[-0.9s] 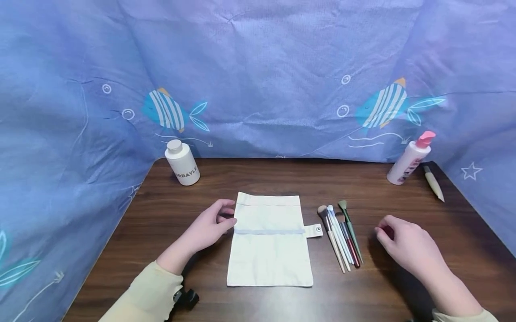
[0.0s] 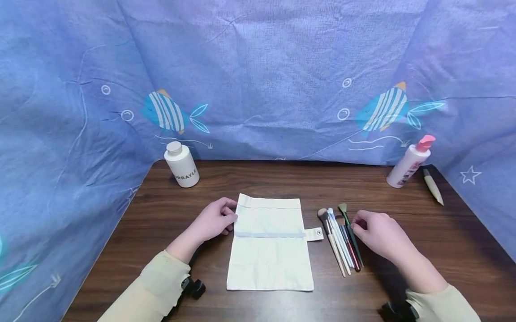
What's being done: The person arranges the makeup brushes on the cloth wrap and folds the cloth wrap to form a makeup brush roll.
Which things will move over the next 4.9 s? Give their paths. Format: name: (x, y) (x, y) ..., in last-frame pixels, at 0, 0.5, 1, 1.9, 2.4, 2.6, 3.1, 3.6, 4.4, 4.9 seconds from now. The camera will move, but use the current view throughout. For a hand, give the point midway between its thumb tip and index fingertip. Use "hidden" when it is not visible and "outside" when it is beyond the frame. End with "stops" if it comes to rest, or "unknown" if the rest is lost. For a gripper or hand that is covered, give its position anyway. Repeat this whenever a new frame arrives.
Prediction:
slim pale blue-white makeup brush: (340, 236) (340, 236) (340, 236) (341, 233) (343, 231) (341, 228) (338, 227) (334, 224) (324, 223) (318, 218)
right hand: (356, 228) (345, 224) (338, 219) (339, 219) (339, 215) (339, 212) (335, 209) (329, 206) (320, 204) (314, 199)

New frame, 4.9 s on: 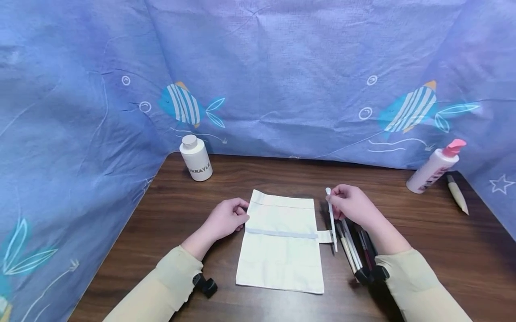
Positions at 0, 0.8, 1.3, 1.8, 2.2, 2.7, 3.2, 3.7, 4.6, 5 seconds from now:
slim pale blue-white makeup brush: (332, 220) (325, 215) (324, 206) (321, 205) (318, 208) (316, 211) (315, 213) (313, 219) (310, 229) (310, 234)
right hand: (329, 200) (324, 195) (329, 188) (328, 187) (323, 191) (320, 194) (319, 195) (315, 200) (309, 208) (308, 214)

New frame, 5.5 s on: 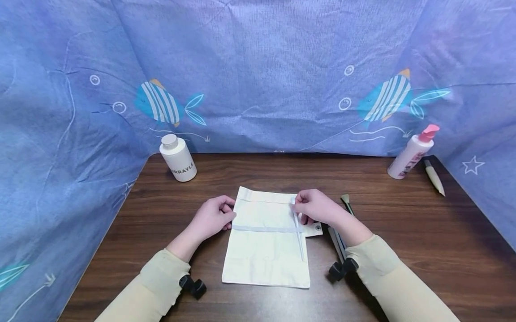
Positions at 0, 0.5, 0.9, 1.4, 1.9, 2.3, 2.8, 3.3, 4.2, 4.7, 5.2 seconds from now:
right hand: (296, 210) (299, 210) (300, 212) (300, 217) (302, 220) (302, 215) (310, 210) (326, 207) (338, 206) stops

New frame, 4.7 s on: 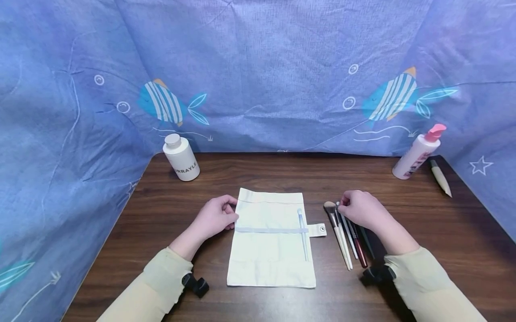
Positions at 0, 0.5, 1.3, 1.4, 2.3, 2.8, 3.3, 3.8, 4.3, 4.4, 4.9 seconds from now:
slim white makeup brush: (347, 231) (347, 230) (347, 228) (347, 228) (345, 224) (341, 222) (338, 223) (325, 215) (311, 210) (309, 209) (307, 208)
right hand: (343, 209) (342, 210) (343, 209) (343, 208) (341, 202) (338, 202) (335, 202) (322, 193) (310, 189) stops

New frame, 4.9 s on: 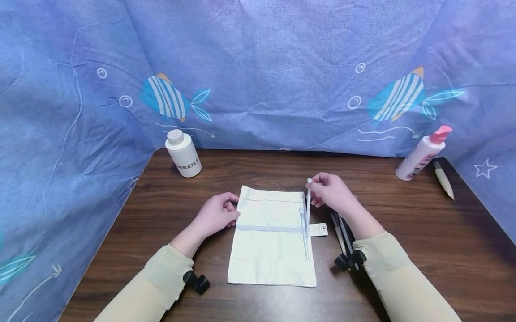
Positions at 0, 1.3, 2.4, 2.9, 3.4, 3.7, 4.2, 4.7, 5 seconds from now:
slim white makeup brush: (308, 207) (300, 206) (295, 222) (294, 225) (295, 229) (295, 231) stops
right hand: (309, 187) (305, 186) (296, 200) (295, 203) (294, 204) (294, 206) (296, 214) stops

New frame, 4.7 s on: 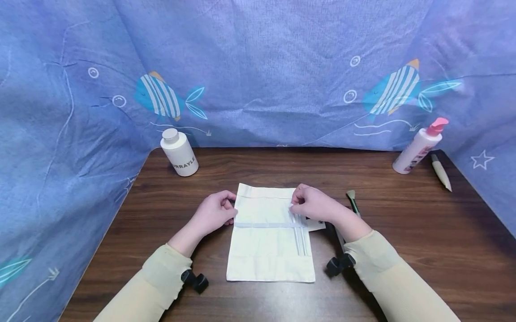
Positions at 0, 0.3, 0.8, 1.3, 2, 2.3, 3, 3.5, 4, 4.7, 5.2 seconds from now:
right hand: (295, 211) (296, 210) (293, 206) (301, 194) (338, 204) (344, 204) (347, 205) (340, 208) (340, 209) (341, 208) (337, 205)

